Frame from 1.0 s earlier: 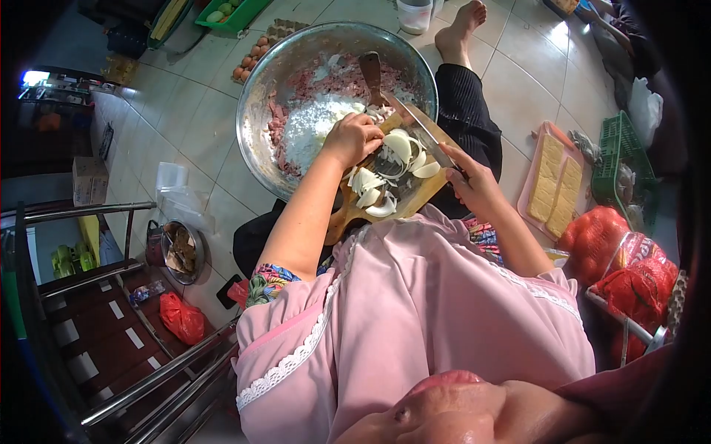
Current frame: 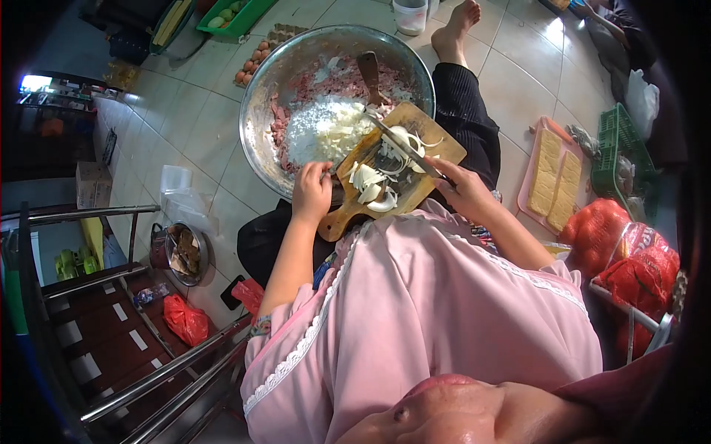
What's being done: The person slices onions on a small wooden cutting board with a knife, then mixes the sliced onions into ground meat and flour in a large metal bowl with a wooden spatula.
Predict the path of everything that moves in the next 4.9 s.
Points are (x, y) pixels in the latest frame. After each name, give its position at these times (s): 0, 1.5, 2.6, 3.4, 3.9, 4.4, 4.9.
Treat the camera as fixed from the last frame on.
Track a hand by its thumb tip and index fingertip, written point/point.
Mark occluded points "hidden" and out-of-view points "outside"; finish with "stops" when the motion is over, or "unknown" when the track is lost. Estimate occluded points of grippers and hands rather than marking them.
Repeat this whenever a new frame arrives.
wooden cutting board: (398, 166) (399, 154) (404, 154) stops
sliced onion pieces: (387, 170) (387, 170) (387, 170) (394, 152) stops
left hand: (327, 176)/(329, 166) (362, 207)/(352, 190) (357, 166)/(351, 153) (362, 160)/(359, 152) (371, 157)/(367, 148) (376, 159)/(371, 151) (366, 157)/(365, 150)
right hand: (437, 182)/(427, 157) (430, 196)/(420, 169) (429, 186)/(417, 164) (429, 189)/(416, 167) (427, 190)/(415, 167) stops

